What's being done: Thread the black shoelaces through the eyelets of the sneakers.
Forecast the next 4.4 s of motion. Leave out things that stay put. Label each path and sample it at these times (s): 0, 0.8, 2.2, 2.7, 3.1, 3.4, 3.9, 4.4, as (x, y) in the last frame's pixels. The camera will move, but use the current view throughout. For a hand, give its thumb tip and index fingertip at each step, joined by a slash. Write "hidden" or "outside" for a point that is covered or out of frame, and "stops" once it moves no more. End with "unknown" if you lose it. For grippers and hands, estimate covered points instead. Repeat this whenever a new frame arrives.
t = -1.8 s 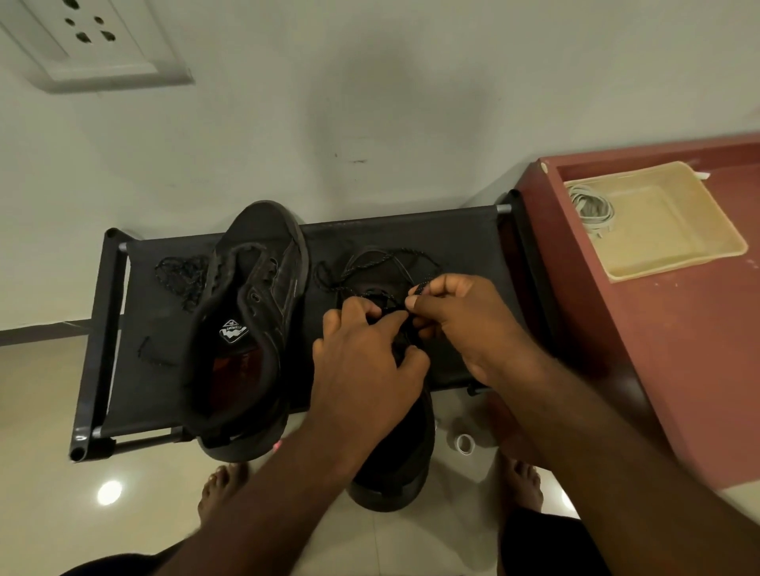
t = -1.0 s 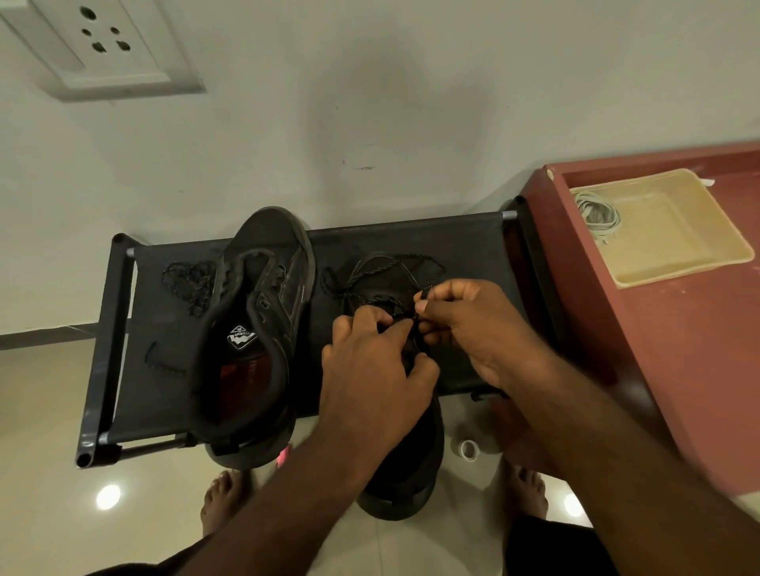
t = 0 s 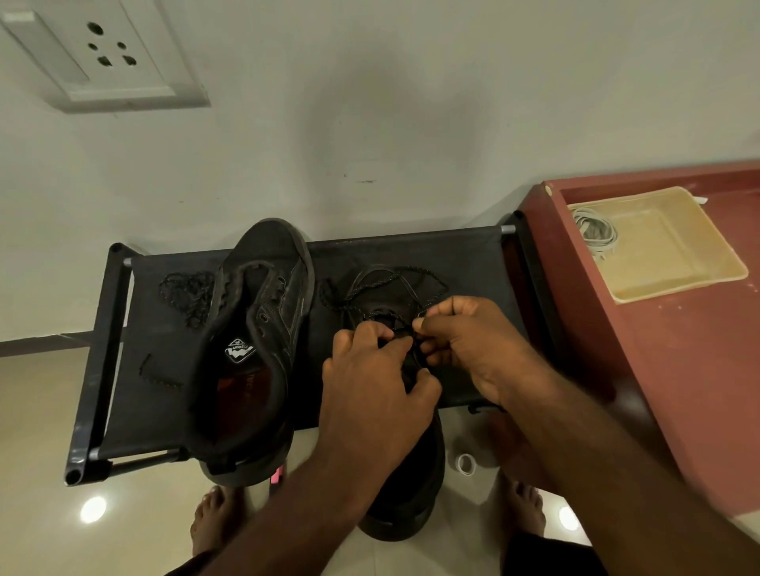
left hand: (428, 358)/(414, 317) (429, 359)/(418, 323) (417, 355)/(411, 332) (413, 357)/(399, 340) (420, 361)/(388, 300) (423, 366)/(387, 300) (418, 372)/(408, 348) (425, 364)/(411, 313)
right hand: (413, 326)/(418, 323) (413, 328)/(419, 324) (397, 328)/(407, 339) (399, 341)/(424, 358) (400, 341)/(420, 360) (384, 332)/(432, 352) (394, 334)/(420, 370) (421, 330)/(430, 344)

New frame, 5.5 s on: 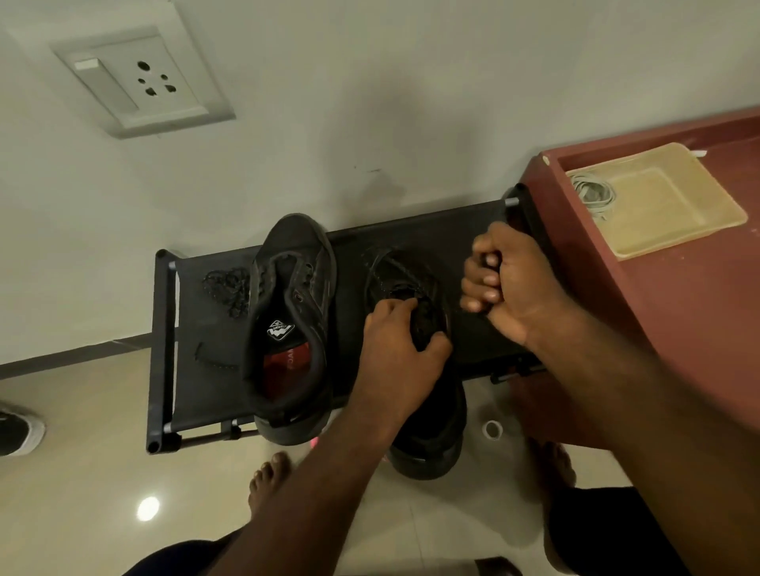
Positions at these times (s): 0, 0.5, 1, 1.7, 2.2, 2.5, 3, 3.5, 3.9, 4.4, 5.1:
black sneaker: (418, 362) (418, 360) (415, 361) (414, 359) (415, 358) (415, 357) (425, 343) (426, 341) (424, 341) (411, 332) (412, 330)
black shoelace: (413, 283) (445, 289) (411, 298) (419, 290) (403, 303) (406, 299) (400, 290) (400, 289) (400, 288) (398, 278) (399, 281)
left hand: (442, 326)/(419, 288) (440, 325)/(416, 290) (391, 316)/(377, 288) (380, 308)/(381, 322) (375, 307)/(381, 306) (385, 301)/(383, 319) (384, 297)/(387, 308) (381, 310)/(399, 314) (388, 296)/(394, 307) (373, 289)/(385, 292) (380, 296)/(378, 273)
right hand: (465, 248)/(480, 264) (438, 228)/(446, 251) (428, 287)/(439, 307) (455, 262)/(477, 275) (416, 297)/(432, 306) (429, 289)/(441, 304) (420, 283)/(426, 294) (430, 287)/(417, 296) (426, 287)/(425, 295) (428, 281)/(421, 289) (426, 283)/(418, 288)

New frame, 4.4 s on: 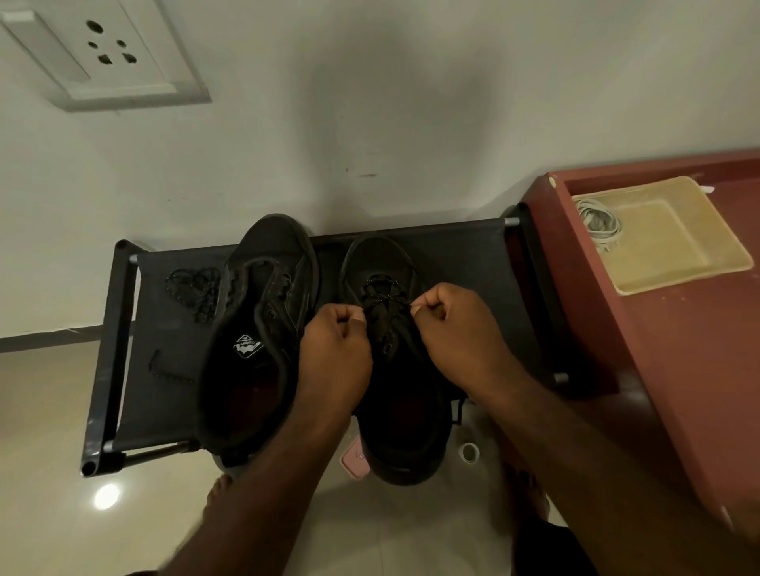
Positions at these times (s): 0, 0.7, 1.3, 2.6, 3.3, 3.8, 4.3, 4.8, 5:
black shoelace: (385, 298) (385, 302) (384, 303) (389, 306) (372, 308) (369, 298) (362, 290) (380, 275) (379, 274)
left hand: (356, 309)/(369, 313) (363, 317)/(363, 291) (362, 320)/(372, 308) (397, 325)/(407, 309) (351, 278)/(371, 292) (350, 271)/(372, 291) (321, 259)/(345, 272) (397, 335)/(381, 307) (398, 333)/(380, 300)
right hand: (417, 304)/(409, 312) (415, 306)/(406, 311) (413, 307)/(404, 308) (394, 324)/(401, 343) (387, 325)/(373, 331) (380, 314)/(370, 325) (386, 307)/(380, 327) (461, 246)/(456, 299) (427, 273)/(408, 298)

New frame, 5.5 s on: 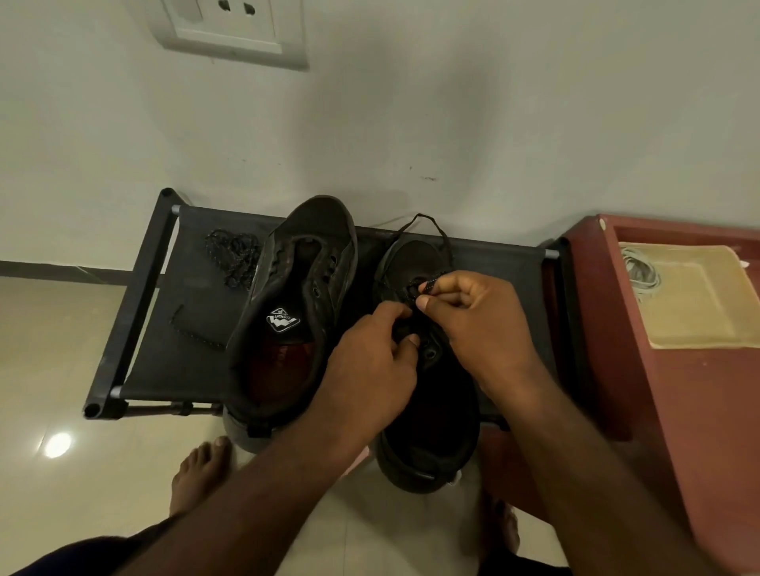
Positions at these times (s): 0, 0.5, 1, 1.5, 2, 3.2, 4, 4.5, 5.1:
black shoelace: (418, 271) (413, 271) (413, 273) (412, 271) (411, 273) (385, 301) (428, 308) (422, 303) (460, 329)
left hand: (416, 329)/(415, 303) (422, 335)/(405, 311) (447, 362)/(411, 318) (447, 364)/(410, 324) (432, 368)/(409, 340) (435, 375)/(411, 321) (439, 371)/(414, 304) (448, 370)/(417, 315) (447, 364)/(408, 300)
right hand: (418, 298)/(416, 291) (411, 299)/(417, 302) (414, 304)/(415, 305) (431, 303)/(429, 322) (404, 302)/(410, 311) (411, 356)/(412, 380) (445, 331)/(450, 349) (454, 324)/(452, 334) (517, 279)/(543, 307)

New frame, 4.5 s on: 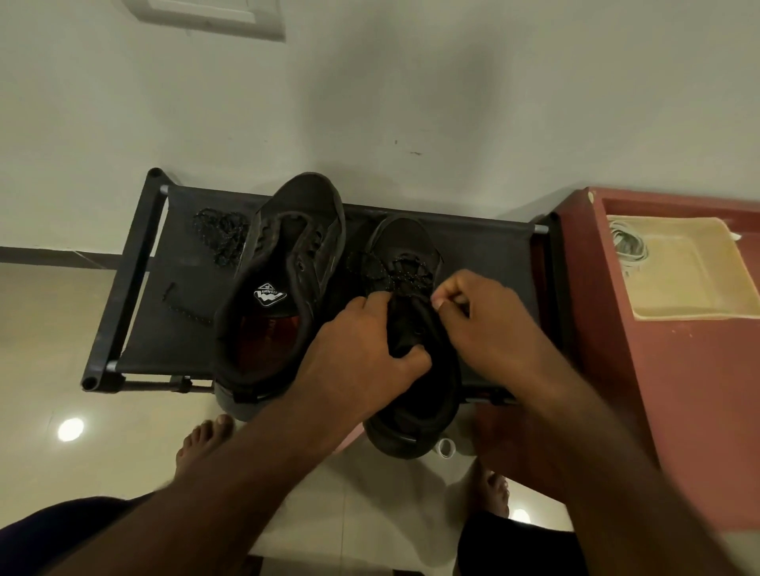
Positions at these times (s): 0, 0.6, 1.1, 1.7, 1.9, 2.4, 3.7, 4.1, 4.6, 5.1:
black shoelace: (406, 277) (438, 299) (459, 292) (451, 298) (424, 292) (412, 276) (411, 287) (412, 273) (432, 230) (421, 269)
left hand: (430, 340)/(401, 288) (429, 335)/(393, 274) (432, 335)/(392, 277) (431, 338)/(392, 291) (429, 326)/(400, 285) (415, 307)/(403, 267) (396, 315)/(388, 292) (394, 278)/(404, 280) (346, 222)/(350, 195) (439, 289)/(456, 262)
right hand: (437, 297)/(435, 306) (494, 248)/(517, 275) (510, 265)/(553, 299) (511, 300)/(556, 323) (466, 325)/(485, 342) (426, 300)/(422, 297) (423, 309)/(455, 335) (433, 277)/(436, 269) (526, 232)/(528, 216) (435, 293)/(431, 254)

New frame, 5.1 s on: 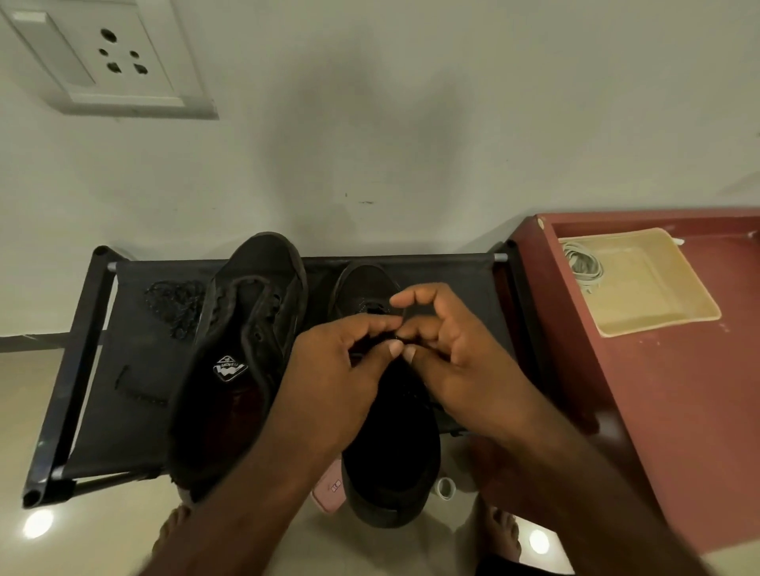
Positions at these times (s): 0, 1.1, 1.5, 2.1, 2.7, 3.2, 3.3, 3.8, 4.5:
black shoelace: (382, 325) (396, 315) (393, 314) (392, 313) (388, 314) (385, 312) stops
left hand: (403, 343)/(416, 315) (415, 366)/(385, 328) (411, 369)/(400, 323) (412, 369)/(401, 323) (412, 371)/(401, 324) (412, 370)/(402, 323) (411, 368)/(400, 322) (412, 370)/(403, 325) (411, 376)/(392, 326)
right hand: (401, 346)/(390, 309) (426, 325)/(421, 304) (419, 324)/(423, 307) (407, 318)/(416, 318) (403, 326)/(412, 328) (403, 324)/(403, 326) (402, 326)/(401, 326) (400, 326)/(401, 339) (393, 348)/(400, 362)

